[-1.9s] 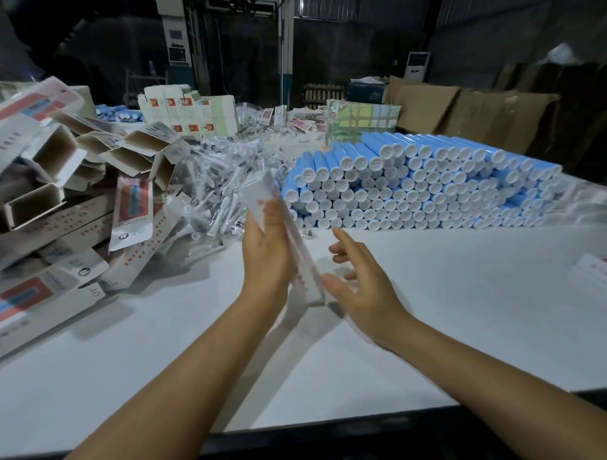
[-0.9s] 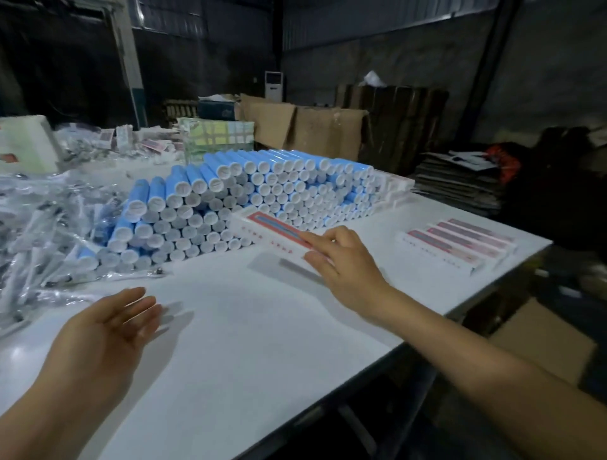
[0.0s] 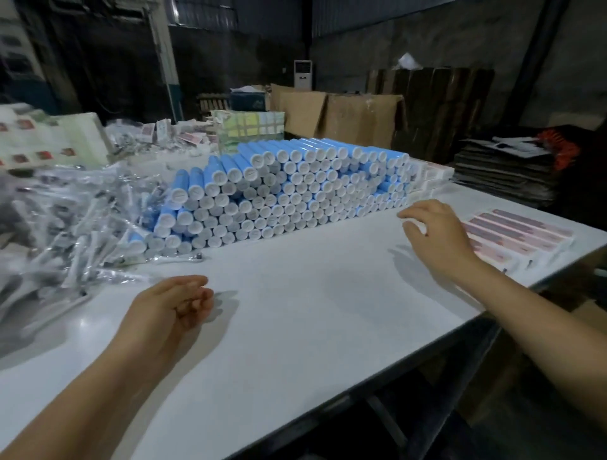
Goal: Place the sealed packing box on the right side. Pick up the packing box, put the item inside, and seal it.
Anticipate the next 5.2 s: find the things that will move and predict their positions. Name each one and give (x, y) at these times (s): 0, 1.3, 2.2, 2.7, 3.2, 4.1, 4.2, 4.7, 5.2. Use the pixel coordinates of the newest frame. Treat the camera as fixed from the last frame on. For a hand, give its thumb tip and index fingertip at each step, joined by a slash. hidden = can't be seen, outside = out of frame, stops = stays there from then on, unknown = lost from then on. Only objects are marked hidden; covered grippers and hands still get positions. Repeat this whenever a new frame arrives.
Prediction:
white and red toothbrush box: hidden hidden outside (125, 304) (66, 287) (112, 305) (121, 308) (127, 318) (23, 354)
blue electric toothbrush handle: hidden hidden hidden hidden hidden (233, 162) (272, 201) (271, 254) hidden

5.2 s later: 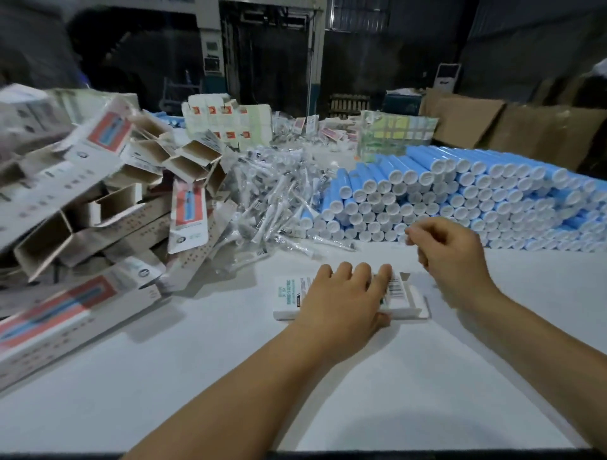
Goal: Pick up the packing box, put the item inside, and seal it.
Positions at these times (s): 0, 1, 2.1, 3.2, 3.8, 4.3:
white and red toothbrush box: (343, 297) (337, 291) (333, 267) (337, 281) (351, 281) (350, 279)
left hand: (390, 310)/(384, 256) (381, 298)/(374, 245) (373, 272)/(356, 223) (382, 291)/(369, 245) (402, 283)/(379, 242) (398, 285)/(377, 239)
right hand: (408, 228)/(405, 240) (438, 202)/(440, 188) (408, 263)/(397, 254) (396, 269)/(390, 263) (395, 265)/(396, 242) (411, 258)/(397, 242)

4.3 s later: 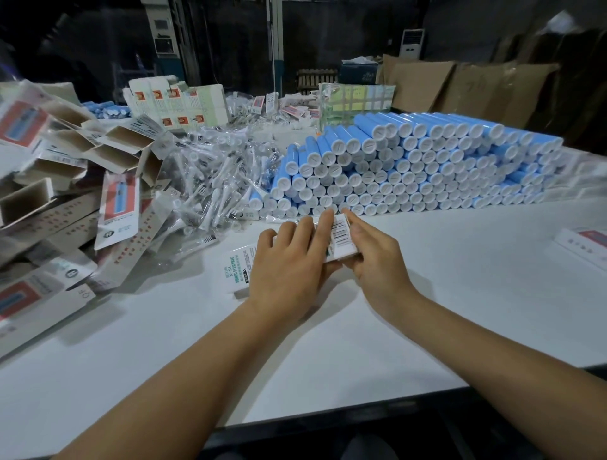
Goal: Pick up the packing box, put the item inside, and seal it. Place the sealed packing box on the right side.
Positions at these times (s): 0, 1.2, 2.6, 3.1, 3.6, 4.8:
white and red toothbrush box: (292, 254) (281, 254) (279, 245) (516, 210) outside hidden
left hand: (337, 254)/(315, 212) (330, 249)/(299, 206) (242, 217)/(271, 224) (274, 233)/(294, 233) (283, 241)/(292, 238) (219, 199)/(229, 199)
right hand: (349, 226)/(337, 212) (336, 235)/(327, 220) (291, 274)/(293, 231) (535, 233)/(527, 204) outside (339, 270)/(326, 271)

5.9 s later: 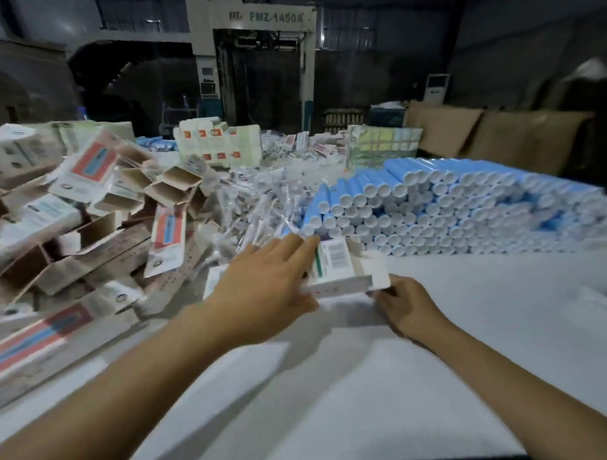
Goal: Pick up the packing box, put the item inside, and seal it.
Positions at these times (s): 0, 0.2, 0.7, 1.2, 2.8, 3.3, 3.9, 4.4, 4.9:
white and red toothbrush box: (294, 275) (326, 306) (320, 305) (321, 302) (310, 304) (311, 304) (312, 304) (320, 299) (313, 293)
wrapped white brush head: hidden (224, 280) (224, 280) (224, 280) (224, 280) (283, 255) (368, 218) (381, 273) hidden
left hand: (323, 295)/(322, 222) (354, 319)/(351, 264) (354, 318)/(351, 264) (354, 314)/(352, 262) (341, 314)/(334, 262) unknown
right hand: (375, 296)/(362, 297) (401, 281)/(388, 271) (360, 154)/(354, 149) (357, 182)/(355, 176) (424, 251)/(410, 255) (208, 275)/(207, 275) (373, 190)/(377, 183) (393, 266)/(401, 271) (407, 268)/(392, 276)

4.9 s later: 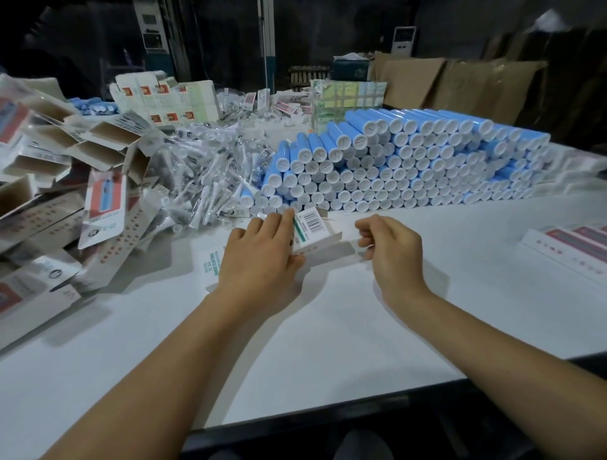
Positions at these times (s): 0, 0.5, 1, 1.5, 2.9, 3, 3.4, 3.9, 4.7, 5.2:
white and red toothbrush box: (271, 249) (273, 253) (276, 259) (288, 253) (291, 255) (285, 253) (281, 254) (271, 256) (248, 221) (285, 234)
left hand: (303, 251)/(288, 201) (307, 261)/(294, 208) (310, 268)/(299, 217) (317, 265)/(303, 214) (312, 268)/(300, 216) (308, 263)/(295, 212) (306, 264)/(290, 212) (301, 264)/(285, 211) (248, 183)/(249, 174) (276, 244)/(287, 228)
right hand: (368, 219)/(353, 228) (334, 239)/(349, 213) (335, 239)/(324, 229) (330, 234)/(328, 217) (348, 235)/(341, 204) (342, 231)/(340, 207) (344, 231)/(336, 214) (337, 234)/(329, 224) (328, 235)/(324, 212) (307, 260)/(304, 223)

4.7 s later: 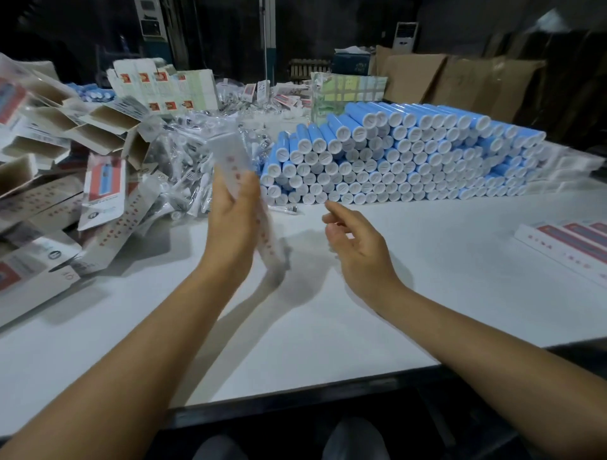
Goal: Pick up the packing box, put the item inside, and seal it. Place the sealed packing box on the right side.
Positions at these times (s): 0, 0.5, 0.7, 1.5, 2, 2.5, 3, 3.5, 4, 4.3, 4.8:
white and red toothbrush box: (249, 204) (289, 217) (346, 192) (573, 253) (555, 247) stops
white and red toothbrush box: hidden hidden hidden hidden hidden outside outside outside (78, 89) (219, 217) (254, 266)
left hand: (248, 169)/(249, 161) (275, 232)/(285, 216) (294, 253)/(305, 231) (303, 262)/(312, 251) (305, 269)/(320, 270) (306, 269)/(323, 271) (32, 147)/(65, 144) (0, 219)/(52, 153) (102, 121)/(80, 53) (298, 240)/(286, 177) (326, 269)/(301, 220)
right hand: (326, 223)/(323, 200) (304, 248)/(302, 212) (354, 221)/(352, 186) (588, 269)/(589, 249) (365, 219)/(354, 216) (323, 253)/(314, 262) (326, 261)/(312, 263) (329, 262)/(310, 261) (327, 257)/(314, 259) (331, 249)/(318, 254) (362, 171)/(353, 171)

